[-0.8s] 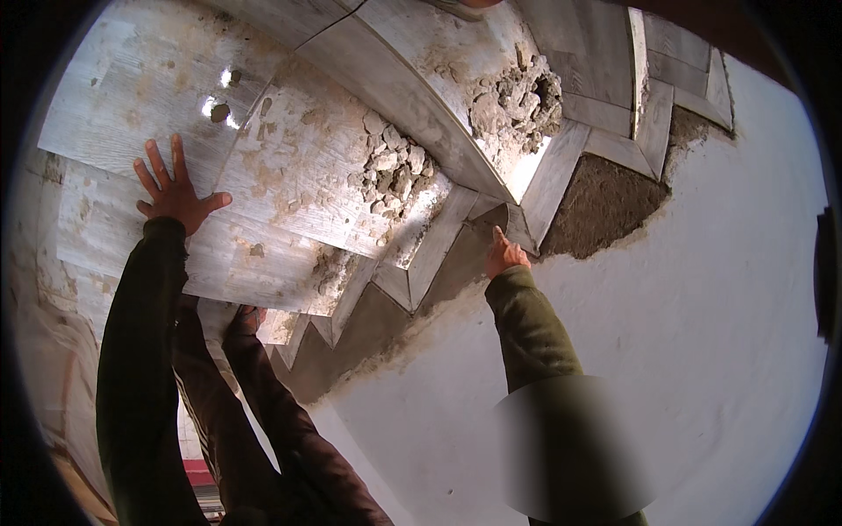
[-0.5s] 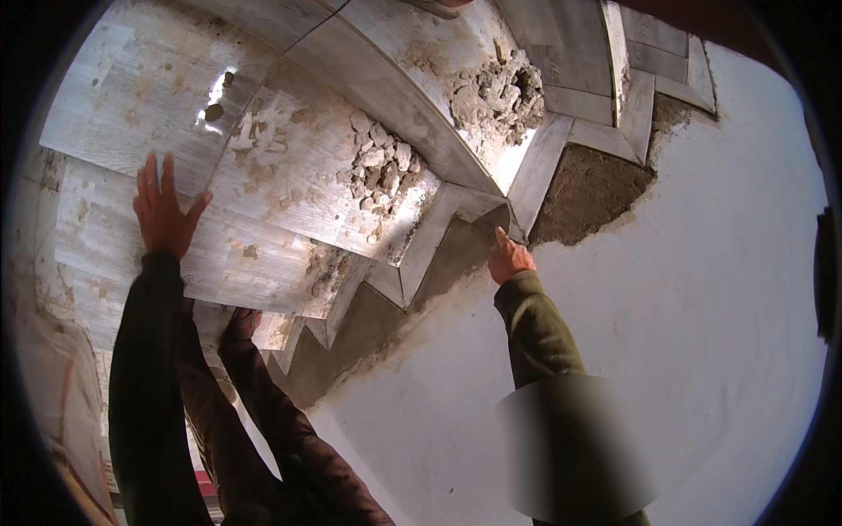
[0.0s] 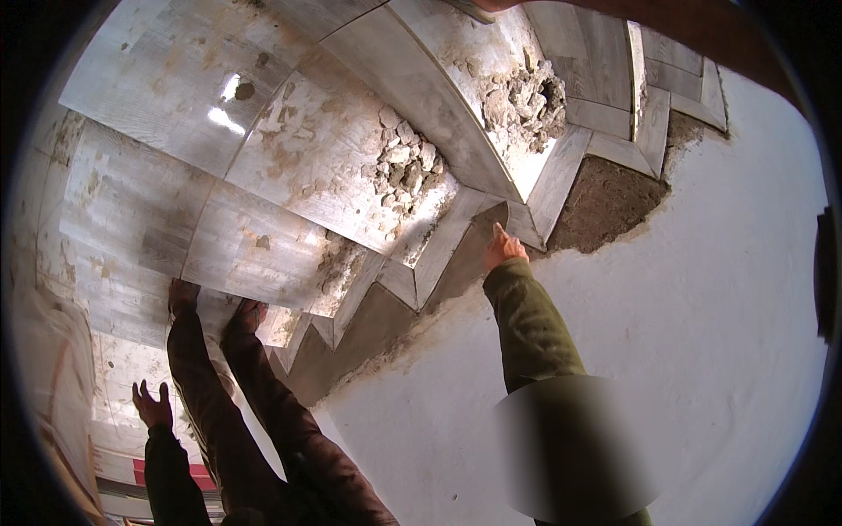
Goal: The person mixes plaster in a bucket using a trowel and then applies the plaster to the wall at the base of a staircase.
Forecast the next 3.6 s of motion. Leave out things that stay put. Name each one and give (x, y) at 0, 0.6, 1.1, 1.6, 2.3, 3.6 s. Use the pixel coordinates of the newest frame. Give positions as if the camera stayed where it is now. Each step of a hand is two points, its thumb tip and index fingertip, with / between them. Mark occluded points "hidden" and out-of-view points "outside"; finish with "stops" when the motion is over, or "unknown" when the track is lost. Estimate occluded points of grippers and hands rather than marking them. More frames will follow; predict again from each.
metal trowel: (495, 222) (530, 233) (515, 228) (496, 250) (405, 288) (377, 344)
right hand: (491, 241)/(497, 225) (532, 254)/(534, 234) (518, 250)/(520, 231) (477, 282)/(497, 254) (391, 305)/(418, 291) (355, 365)/(360, 363)

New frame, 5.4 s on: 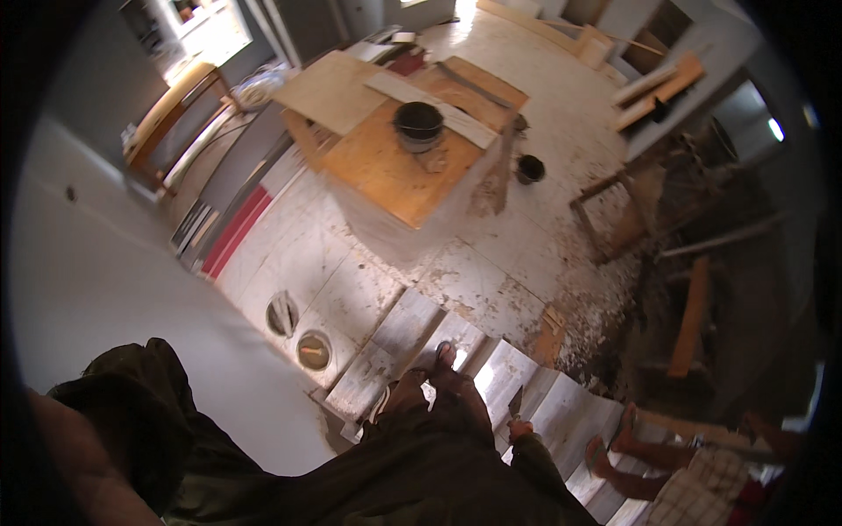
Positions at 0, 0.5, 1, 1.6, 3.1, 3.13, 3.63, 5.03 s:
metal trowel: (516, 406) (497, 302) (408, 268) (350, 222) (353, 210) (351, 215) (313, 189) (315, 181)
right hand: (484, 427)/(487, 428) (486, 308)/(488, 299) (413, 287)/(418, 288) (349, 237)/(352, 237) (336, 226)/(342, 223) (335, 231)/(340, 227) (299, 200)/(310, 204) (298, 193)/(315, 198)

